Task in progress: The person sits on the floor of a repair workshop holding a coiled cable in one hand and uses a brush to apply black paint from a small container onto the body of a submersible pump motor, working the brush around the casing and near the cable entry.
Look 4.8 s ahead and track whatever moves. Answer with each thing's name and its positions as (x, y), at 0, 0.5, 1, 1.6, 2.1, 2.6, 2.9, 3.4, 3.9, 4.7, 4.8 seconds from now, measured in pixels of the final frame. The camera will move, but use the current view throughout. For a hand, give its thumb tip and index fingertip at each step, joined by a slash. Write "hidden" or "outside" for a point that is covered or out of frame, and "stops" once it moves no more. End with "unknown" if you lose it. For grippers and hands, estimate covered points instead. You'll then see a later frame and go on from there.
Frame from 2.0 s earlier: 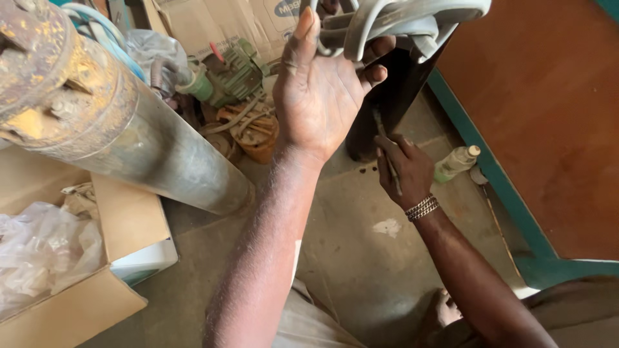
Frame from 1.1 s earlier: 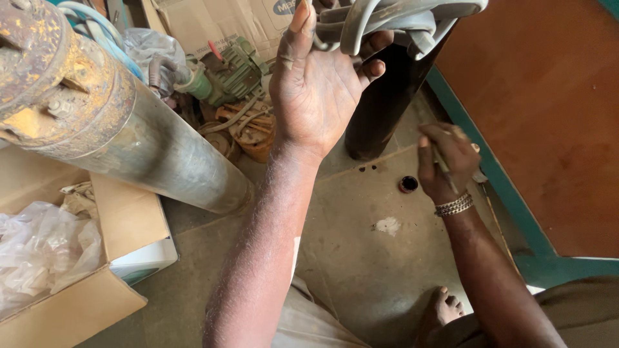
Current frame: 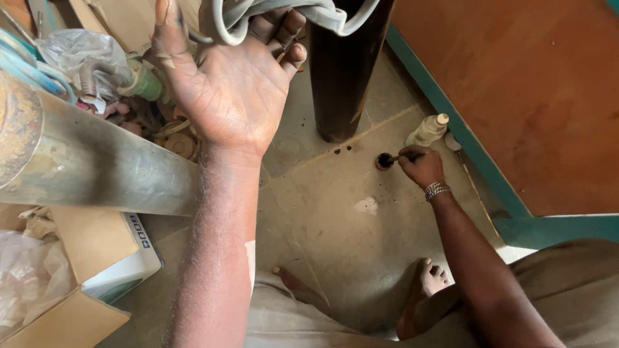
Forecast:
coiled grey cable: (276, 10) (276, 12) (265, 15) (270, 9) (271, 6) (270, 5) (256, 8) outside outside outside outside
thin paintbrush: (404, 156) (408, 162) (410, 159) (401, 170) (411, 159) (422, 152) (418, 155) (400, 114) (411, 113) (398, 131) (396, 122)
left hand: (161, 20)/(243, 9) (166, 23)/(245, 11) (166, 23)/(236, 9) (170, 18)/(243, 1) (171, 16)/outside (173, 12)/outside (176, 12)/outside (188, 8)/outside outside outside outside
right hand: (400, 157)/(401, 152) (403, 161)/(404, 156) (405, 159)/(405, 153) (399, 173)/(392, 170) (404, 162)/(400, 155) (417, 150)/(415, 146) (412, 150)/(412, 148) (396, 109)/(393, 105) (406, 109)/(403, 106) (389, 121)/(386, 118) (390, 114)/(388, 112)

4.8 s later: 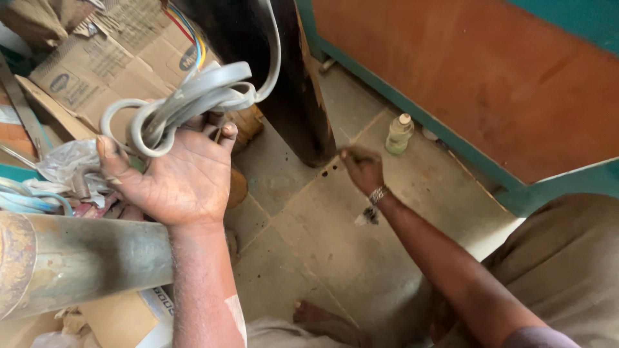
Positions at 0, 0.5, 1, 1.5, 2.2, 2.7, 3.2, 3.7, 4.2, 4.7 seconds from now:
coiled grey cable: (184, 104) (174, 104) (167, 106) (164, 107) (164, 102) stops
thin paintbrush: (352, 155) (355, 141) (351, 148) (355, 126) (355, 124) (358, 116) (352, 77) (357, 21) (354, 83) (344, 108)
left hand: (95, 146)/(161, 113) (86, 151)/(150, 110) (76, 149)/(136, 112) (74, 147)/(133, 104) (72, 144)/(125, 105) (73, 142)/(127, 101) (69, 140)/(123, 94) (68, 138)/(121, 95) (73, 135)/(124, 90) (70, 143)/(117, 98)
right hand: (344, 150)/(342, 148) (344, 136)/(344, 135) (342, 138)/(340, 138) (348, 119)/(341, 115) (346, 117)/(341, 118) (348, 109)/(342, 105) (343, 75)/(337, 69) (364, 36)/(354, 29) (347, 89)/(340, 82) (327, 107)/(323, 101)

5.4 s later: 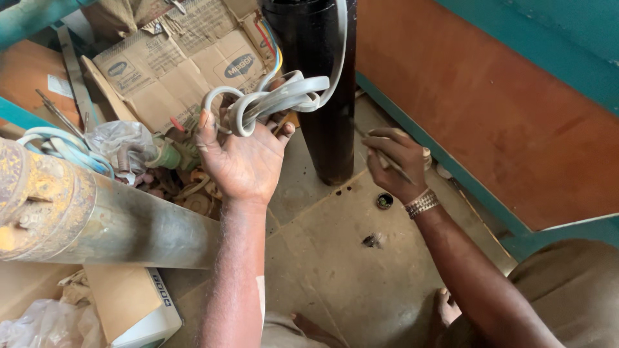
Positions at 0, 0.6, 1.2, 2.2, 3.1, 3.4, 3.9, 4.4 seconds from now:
coiled grey cable: (271, 101) (267, 102) (261, 103) (262, 109) (259, 108) (261, 108) (263, 105) (268, 97)
thin paintbrush: (382, 154) (398, 138) (395, 188) (395, 192) (416, 193) (356, 189) (338, 191) (326, 197)
left hand: (198, 114)/(238, 90) (197, 117)/(240, 96) (191, 125)/(242, 104) (193, 126)/(238, 105) (195, 124)/(233, 105) (202, 121)/(237, 104) (207, 117)/(237, 108) (207, 113)/(233, 99)
right hand: (373, 147)/(367, 139) (390, 139)/(387, 131) (388, 188)/(389, 186) (392, 192)/(393, 189) (408, 184)/(410, 188) (353, 181)/(348, 181) (340, 194)/(335, 191) (326, 192)/(324, 192)

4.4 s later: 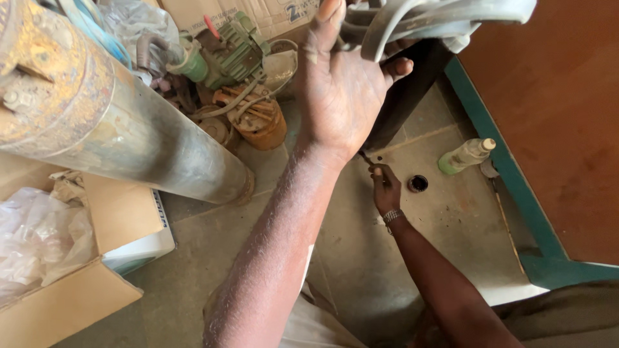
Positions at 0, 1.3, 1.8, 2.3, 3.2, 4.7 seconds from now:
coiled grey cable: (426, 17) (419, 11) (420, 18) (418, 20) (419, 24) (426, 33)
thin paintbrush: (373, 167) hidden hidden hidden (351, 190) (368, 180)
left hand: (320, 16)/(361, 4) (326, 25)/(361, 13) (333, 28)/(372, 23) (332, 25)/(362, 24) (322, 30)/(359, 26) (329, 33)/(364, 30)
right hand: (377, 163)/(372, 162) (328, 187)/(344, 162) (325, 189)/(338, 162) (333, 189)/(341, 166) (346, 189)/(344, 170) (362, 181)/(361, 178)

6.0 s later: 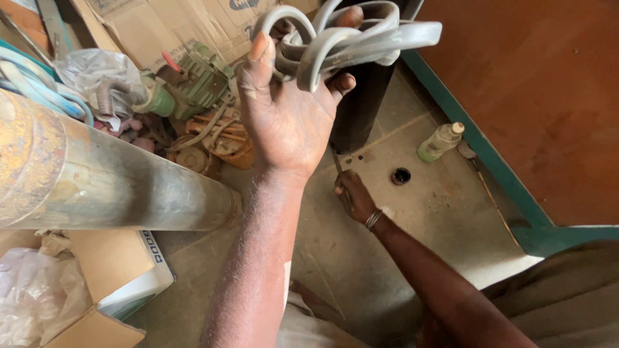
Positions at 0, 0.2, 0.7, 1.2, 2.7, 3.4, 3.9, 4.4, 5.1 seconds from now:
coiled grey cable: (343, 43) (344, 42) (347, 40) (347, 38) (333, 42) (334, 40) (333, 41) (329, 44) (324, 52)
thin paintbrush: (341, 177) (370, 168) (332, 184) (380, 147) (391, 152) (382, 163) (376, 169) (354, 176) (391, 150)
left hand: (256, 44)/(303, 34) (257, 47)/(303, 24) (262, 44)/(305, 25) (263, 48)/(307, 42) (243, 43)/(297, 27) (246, 40)/(303, 19) (248, 46)/(301, 24) (244, 48)/(299, 25) (245, 59)/(294, 42)
right hand: (338, 189)/(338, 186) (368, 171)/(367, 170) (325, 187)/(325, 184) (383, 152)/(379, 148) (387, 152)/(385, 148) (380, 159)/(377, 156) (369, 164)/(367, 162) (356, 166)/(352, 167) (398, 142)/(394, 143)

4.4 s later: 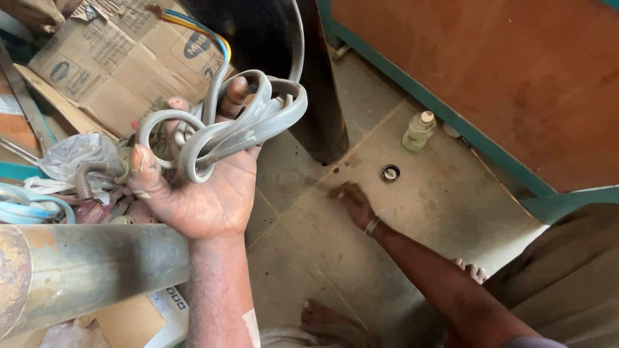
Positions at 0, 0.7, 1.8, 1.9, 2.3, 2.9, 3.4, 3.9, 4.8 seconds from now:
coiled grey cable: (224, 124) (224, 131) (231, 126) (232, 129) (241, 128) (248, 125) (249, 123) (250, 124) (258, 116)
thin paintbrush: (340, 192) (372, 156) (361, 173) (358, 175) (360, 167) (358, 171) (344, 184) (340, 186) (331, 181)
left hand: (136, 160)/(186, 120) (140, 170)/(188, 134) (142, 161)/(186, 122) (143, 156)/(184, 119) (158, 151)/(192, 111) (168, 148)/(200, 112) (172, 148)/(207, 113) (177, 143)/(210, 108) (187, 132)/(212, 105)
right hand: (340, 182)/(336, 184) (377, 147)/(373, 148) (367, 167)/(361, 168) (362, 167)/(357, 170) (367, 164)/(362, 166) (362, 174)/(357, 170) (341, 184)/(337, 177) (336, 185)/(336, 178) (328, 184)/(326, 178)

